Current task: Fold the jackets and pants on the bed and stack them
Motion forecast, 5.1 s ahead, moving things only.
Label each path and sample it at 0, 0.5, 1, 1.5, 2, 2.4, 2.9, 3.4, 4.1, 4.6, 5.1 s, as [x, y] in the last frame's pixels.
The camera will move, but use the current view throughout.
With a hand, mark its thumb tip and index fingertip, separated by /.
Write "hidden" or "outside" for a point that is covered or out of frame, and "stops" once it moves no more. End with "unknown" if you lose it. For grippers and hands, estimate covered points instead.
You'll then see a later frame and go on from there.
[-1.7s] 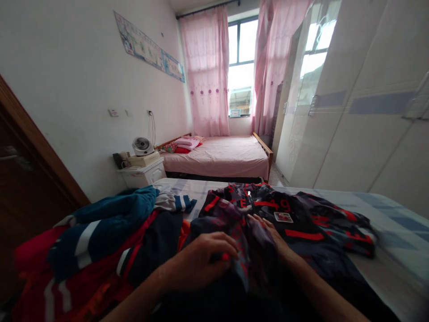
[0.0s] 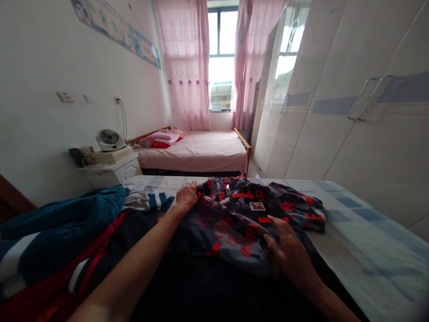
dark camouflage jacket with red lettering: [238, 246] [239, 243] [235, 242] [231, 242] [231, 243] [230, 236] [226, 246] [234, 251] [237, 254] stops
left hand: [200, 192]/[197, 184] [206, 209]/[204, 198] [207, 209]/[204, 198] [206, 207]/[204, 198] [262, 223]/[255, 197] [207, 201]/[213, 194] [200, 249]/[199, 240] [204, 267]/[219, 259] [249, 278]/[254, 273] [252, 267]/[255, 259] [237, 319]/[256, 318]
right hand: [266, 235]/[264, 219] [300, 209]/[294, 203] unknown

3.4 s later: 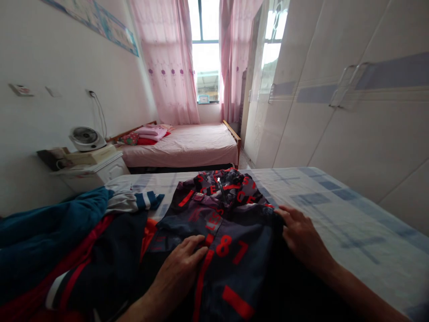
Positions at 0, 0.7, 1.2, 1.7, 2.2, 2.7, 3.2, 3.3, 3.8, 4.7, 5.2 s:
dark camouflage jacket with red lettering: [228, 241] [231, 244] [229, 246] [231, 247] [229, 245] [232, 245] [229, 240] [225, 237] [225, 238] [231, 223] [225, 213]
left hand: [199, 262]/[213, 252] [242, 266]/[246, 260] [245, 255]/[248, 247] [231, 306]/[249, 302] [208, 245]/[206, 235] [214, 236]/[210, 212] [208, 284]/[216, 237] [204, 287]/[211, 241] [192, 258]/[194, 226] [228, 230]/[229, 213] [228, 235]/[228, 215]
right hand: [287, 231]/[272, 216] [244, 286]/[239, 262] [259, 239]/[254, 237] [281, 190]/[271, 188] [273, 211]/[264, 206] [288, 211]/[281, 207] [267, 197]/[260, 196] [249, 187]/[242, 183] [252, 178]/[249, 173] [239, 168]/[240, 166] [228, 166]/[230, 168]

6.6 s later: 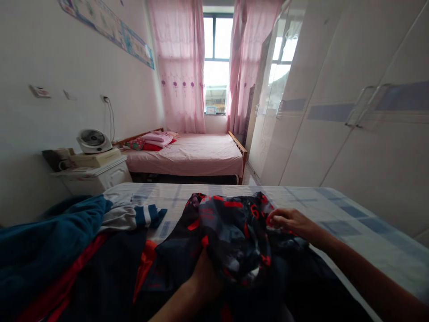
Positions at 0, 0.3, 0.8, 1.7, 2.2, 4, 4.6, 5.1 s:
dark camouflage jacket with red lettering: [241, 259] [239, 274] [238, 272] outside outside outside outside outside
right hand: [271, 218]/[270, 223] [262, 238]/[266, 240] [258, 200]/[254, 194] outside unknown

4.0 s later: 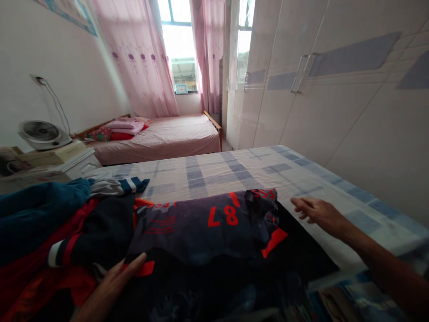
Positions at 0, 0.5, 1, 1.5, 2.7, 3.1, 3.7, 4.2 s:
dark camouflage jacket with red lettering: [218, 250] [199, 245] [207, 208] [207, 206] [251, 189] [259, 168] [249, 186] [251, 183]
left hand: [146, 247]/[149, 247] [150, 232]/[150, 219] [158, 229]/[158, 225] [163, 228]/[160, 223] [261, 182]/[256, 168] [229, 177]/[236, 171] [233, 177]/[233, 179] [210, 178]/[210, 174]
right hand: [295, 201]/[293, 207] [281, 182]/[280, 188] [245, 163]/[245, 152] [205, 199]/[204, 186] unknown

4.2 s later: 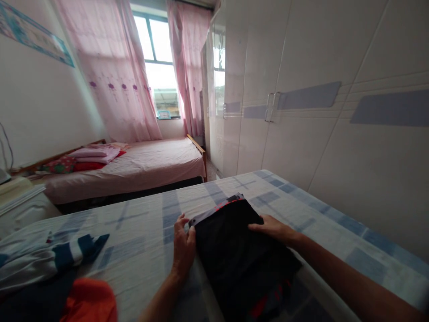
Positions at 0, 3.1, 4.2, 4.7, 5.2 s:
dark camouflage jacket with red lettering: [243, 255] [262, 181] stops
teal varsity jacket with gray sleeves: [30, 264] [187, 249] [211, 264] [220, 296] [238, 267]
left hand: [191, 226]/[191, 219] outside/[203, 282] [109, 269]/[117, 276] [198, 304]/[206, 308] [147, 232]/[143, 220]
right hand: [249, 226]/[248, 224] [240, 229]/[237, 218] [222, 203]/[219, 205] [213, 267]/[203, 255] [280, 204]/[280, 191]

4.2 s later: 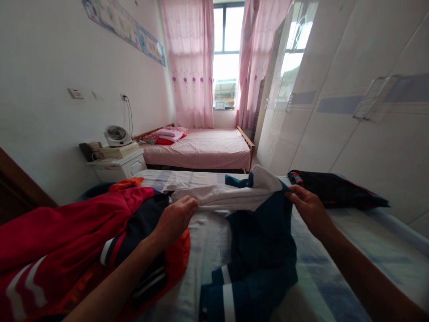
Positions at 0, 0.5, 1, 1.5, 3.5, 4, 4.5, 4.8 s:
teal varsity jacket with gray sleeves: [258, 241] [273, 264] [281, 258] [276, 251] [232, 246] [236, 238] [236, 203] [235, 142]
left hand: [196, 208]/[197, 214] [274, 246]/[277, 254] [209, 197]/[206, 188] [198, 181]/[202, 179] [163, 296]/[186, 277] [179, 279]/[189, 262] [203, 179]/[200, 185] [198, 85]/[197, 91]
right hand: [284, 193]/[278, 195] [273, 237]/[262, 226] [358, 219]/[360, 206] [296, 214]/[296, 212] unknown

